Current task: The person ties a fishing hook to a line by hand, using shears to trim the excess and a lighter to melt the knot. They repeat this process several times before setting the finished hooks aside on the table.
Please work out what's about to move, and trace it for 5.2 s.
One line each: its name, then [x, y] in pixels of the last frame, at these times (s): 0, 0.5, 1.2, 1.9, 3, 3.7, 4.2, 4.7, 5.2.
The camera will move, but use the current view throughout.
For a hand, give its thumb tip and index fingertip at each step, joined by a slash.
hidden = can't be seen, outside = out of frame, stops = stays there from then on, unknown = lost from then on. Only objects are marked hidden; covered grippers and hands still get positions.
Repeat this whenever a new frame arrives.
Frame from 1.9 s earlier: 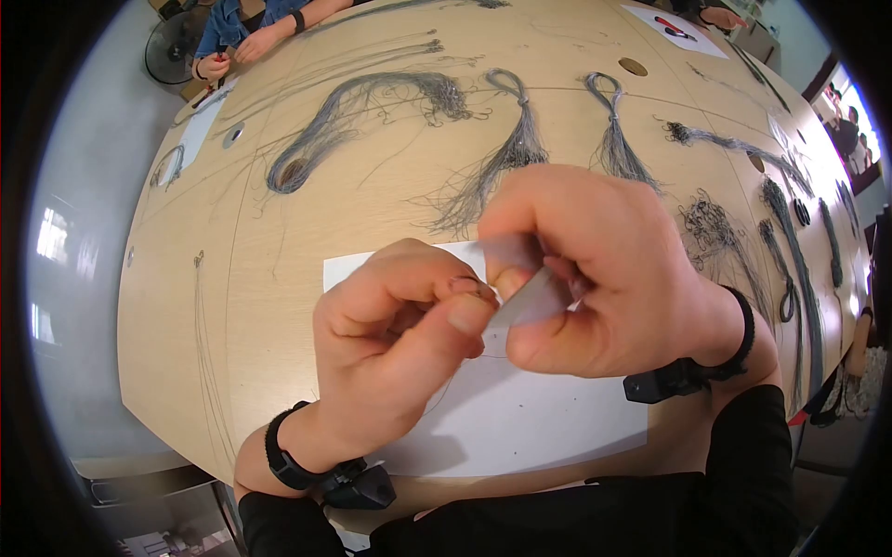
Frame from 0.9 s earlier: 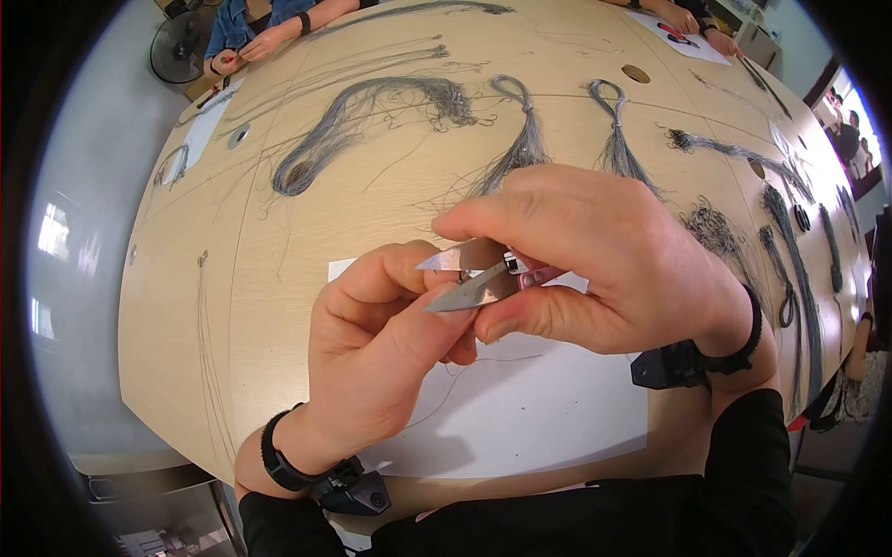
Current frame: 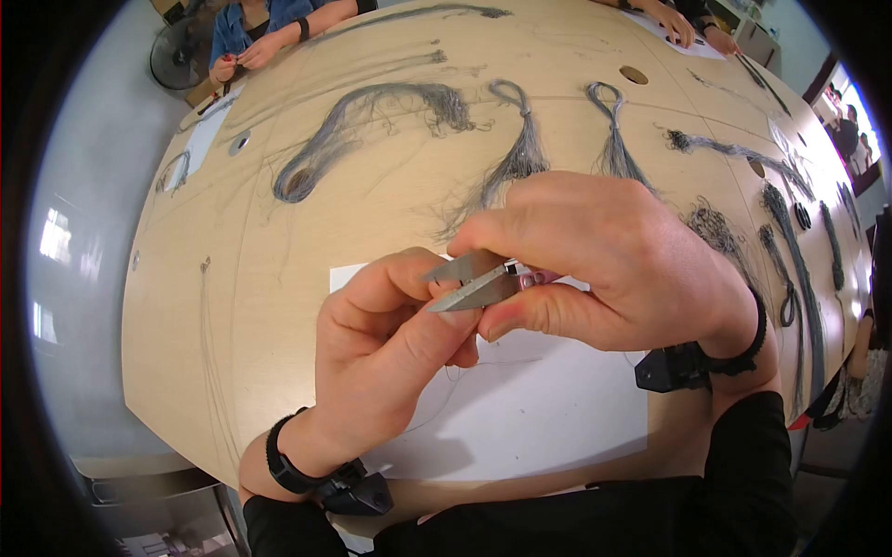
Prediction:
pink-handled thread shears: [502, 278] [496, 272] [490, 275] [478, 267] [531, 248] [540, 268] [533, 310] [561, 219] [529, 306]
black fishing hook with line: [457, 283] [452, 274] [449, 277] [429, 265] [457, 270] [475, 291] [478, 302] [442, 273] [443, 276]
left hand: [450, 304]/[453, 275] [446, 304]/[454, 272] [443, 295]/[447, 261] [439, 294]/[442, 255] [457, 304]/[449, 287] [472, 319]/[477, 300] [486, 324]/[487, 309] [443, 308]/[444, 284] [479, 327]/[484, 300]
right hand: [494, 328]/[478, 250] [489, 323]/[466, 225] [481, 326]/[465, 239] [473, 324]/[462, 237] [502, 280]/[474, 253] [514, 289]/[508, 270] [489, 327]/[512, 281] [510, 250]/[492, 236] [490, 314]/[501, 272]

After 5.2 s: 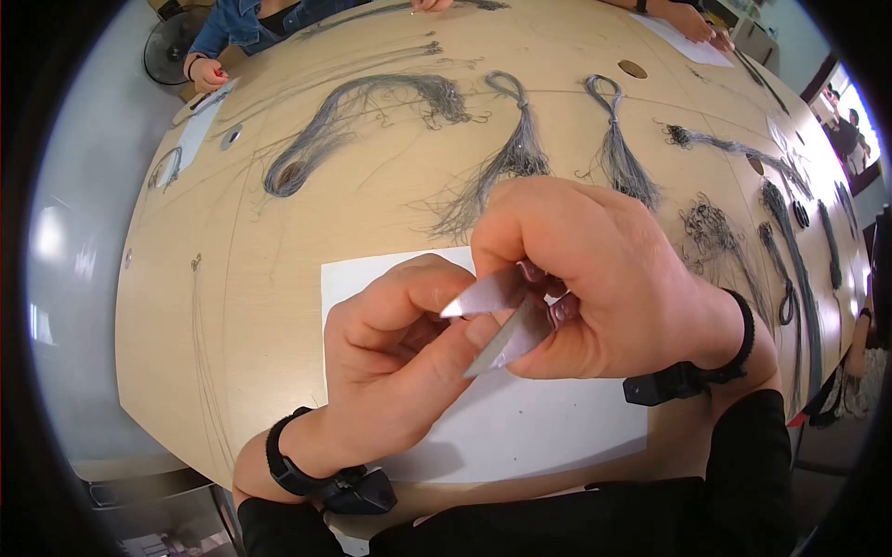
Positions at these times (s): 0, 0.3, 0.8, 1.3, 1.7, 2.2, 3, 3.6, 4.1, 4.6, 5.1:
pink-handled thread shears: [532, 306] [544, 249] [500, 283] [500, 294] [494, 300] [489, 304] [486, 299] [558, 239] [519, 322] [539, 274] [566, 258]
black fishing hook with line: [439, 274] [439, 276] [445, 278] [451, 292] [455, 302] [464, 303] [463, 293] [436, 283] [450, 286] [463, 289] [453, 271]
left hand: [477, 328]/[483, 300] [447, 310]/[456, 294] [430, 316]/[449, 294] [444, 324]/[466, 280] [445, 335]/[473, 274] [443, 340]/[474, 282] [438, 337]/[471, 286] [442, 308]/[438, 295] [480, 328]/[474, 312] [465, 322]/[470, 302] [449, 307]/[462, 289]
right hand: [490, 314]/[502, 270] [492, 290]/[508, 243] [486, 378]/[482, 267] [488, 392]/[498, 284] [494, 403]/[512, 281] [490, 391]/[517, 284] [484, 378]/[529, 284] [488, 332]/[503, 252] [496, 307]/[495, 279] [510, 301]/[494, 267] [533, 282]/[495, 248]

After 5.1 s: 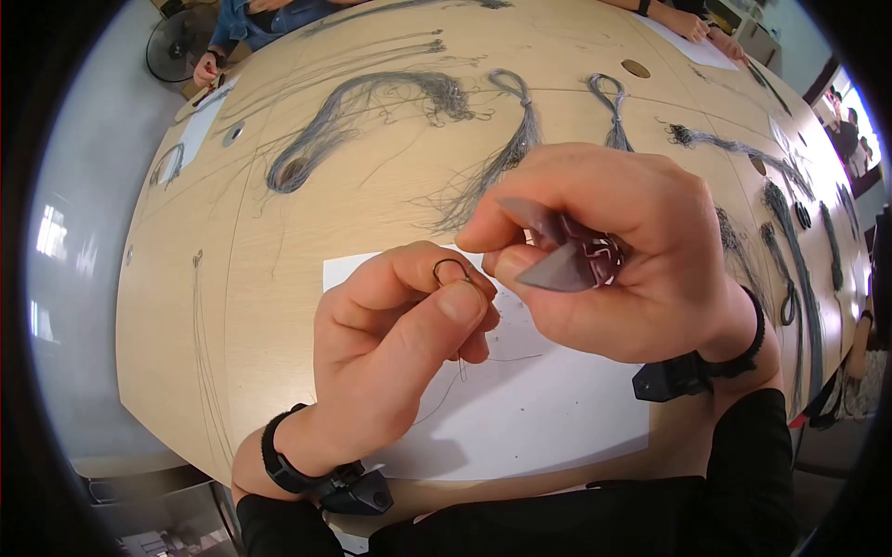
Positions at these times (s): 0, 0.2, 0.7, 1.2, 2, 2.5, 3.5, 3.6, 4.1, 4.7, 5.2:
pink-handled thread shears: [571, 253] [549, 262] [542, 277] [538, 268] [556, 249] [527, 249] [496, 274] stops
black fishing hook with line: [459, 266] [463, 269] [462, 266] [463, 266] [465, 259] [434, 238] [452, 263] [452, 262] [435, 268] [430, 258] [425, 281]
left hand: [454, 302]/[468, 284] [460, 306]/[470, 284] [455, 295]/[468, 269] [449, 296]/[464, 272] [450, 280]/[466, 258] [423, 279]/[445, 250] [434, 287]/[453, 268] [433, 294]/[454, 270] [439, 293]/[458, 250] [435, 293]/[432, 261] [433, 284]/[428, 261]
right hand: [539, 278]/[501, 243] [531, 286]/[500, 248] [505, 325]/[508, 261] [519, 286]/[492, 242] [517, 269]/[502, 258] [488, 360]/[488, 235] [483, 367]/[504, 266] [485, 369]/[505, 269] [487, 363]/[509, 275] [484, 373]/[505, 265] [465, 370]/[513, 296]

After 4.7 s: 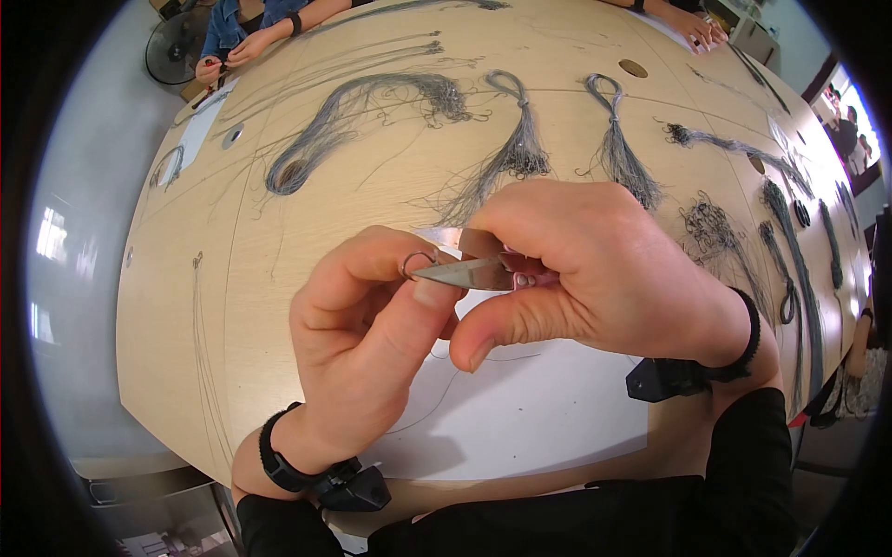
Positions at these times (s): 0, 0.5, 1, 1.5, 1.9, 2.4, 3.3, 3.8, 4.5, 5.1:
pink-handled thread shears: [493, 267] [488, 270] [533, 258] [548, 225] [521, 260] [553, 260] [539, 350] [561, 293] [567, 244] [526, 348]
black fishing hook with line: [424, 258] [420, 281] [439, 287] [456, 260] [448, 251] [439, 241] [485, 282] [454, 262] [466, 268] [350, 196]
left hand: [429, 292]/[425, 260] [427, 284]/[422, 261] [454, 295]/[446, 277] [444, 292]/[457, 273] [456, 302]/[464, 280] [427, 275]/[445, 255] [468, 316]/[485, 302] [441, 298]/[456, 279] [448, 306]/[466, 283] [344, 231]/[371, 237]
right hand: [478, 372]/[500, 264] [458, 368]/[507, 295] [492, 292]/[478, 244] [506, 248]/[507, 233] [512, 287]/[493, 256] [512, 235]/[483, 204] [505, 281]/[512, 268] [501, 280]/[481, 256] [532, 249]/[508, 243] [544, 350]/[546, 323]

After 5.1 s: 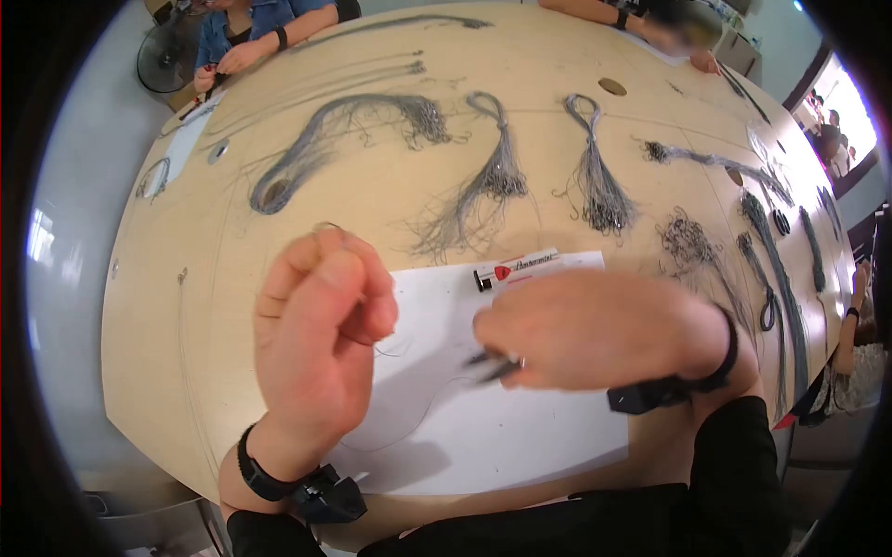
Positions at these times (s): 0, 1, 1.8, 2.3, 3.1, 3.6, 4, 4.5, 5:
pink-handled thread shears: [505, 366] [499, 389] stops
black fishing hook with line: [334, 227] [437, 279] [395, 258] [384, 248] [391, 249] [417, 260] [421, 260] [420, 262] [403, 258]
white and red lighter with black top: [517, 269] [517, 269] [497, 271] [478, 199] [450, 230] [471, 271] [468, 280] [471, 282] [474, 188]
left hand: [329, 260]/[355, 266] [447, 319]/[448, 305] [383, 303]/[393, 272] [374, 287]/[382, 262] [381, 292]/[389, 260] [403, 289]/[417, 283] [403, 289]/[419, 277] [410, 300]/[420, 282] [399, 296]/[410, 277]
right hand: [521, 368]/[523, 342] [459, 296]/[467, 290] [520, 272]/[505, 258] [458, 224]/[437, 211] [460, 212]/[431, 255] [464, 175]/[458, 290] [459, 192]/[455, 299] [462, 202]/[464, 300] [458, 207]/[457, 269]

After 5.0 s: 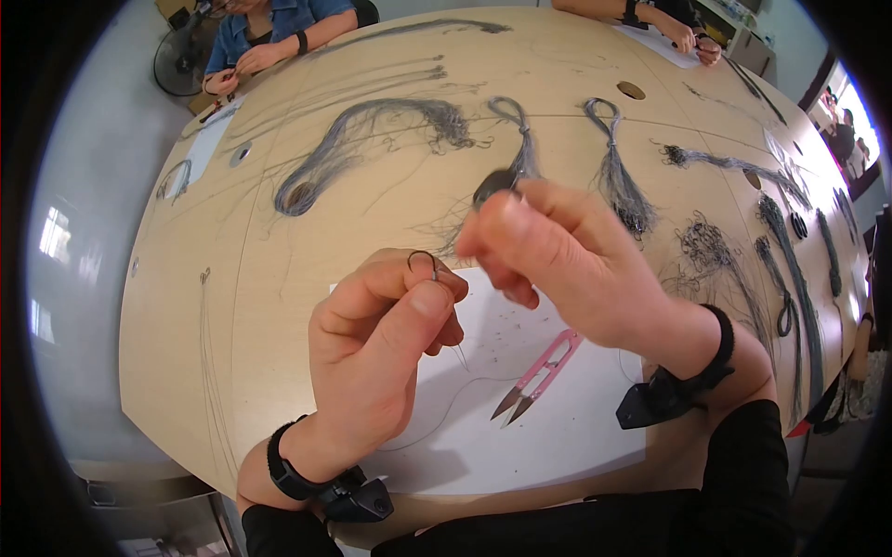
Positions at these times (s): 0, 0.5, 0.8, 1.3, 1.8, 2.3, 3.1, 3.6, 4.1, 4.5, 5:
black fishing hook with line: [431, 259] [469, 286] [459, 281] [477, 290] [453, 268] [464, 286] [476, 290] [453, 274] [468, 287] [469, 291] [481, 296]
white and red lighter with black top: [499, 192] [525, 262] [547, 220] [529, 284] [559, 242] [534, 278] [536, 313] [525, 342] [523, 375] [571, 345] [552, 345]
left hand: [426, 295]/[437, 277] [461, 315]/[468, 295] [448, 318]/[460, 294] [465, 317]/[473, 297] [439, 300]/[457, 285] [460, 307]/[472, 293] [462, 313]/[479, 306] [446, 300]/[469, 298] [461, 314]/[487, 309] [456, 321]/[476, 306] [467, 319]/[485, 312]
right hand: [485, 210]/[482, 270] [499, 302]/[490, 288] [508, 280]/[491, 267] [490, 310]/[499, 280] [524, 269]/[500, 242] [486, 291]/[491, 265] [489, 296]/[501, 274] [492, 300]/[487, 279] [501, 320]/[466, 307] [526, 297]/[489, 286] [503, 322]/[493, 296]

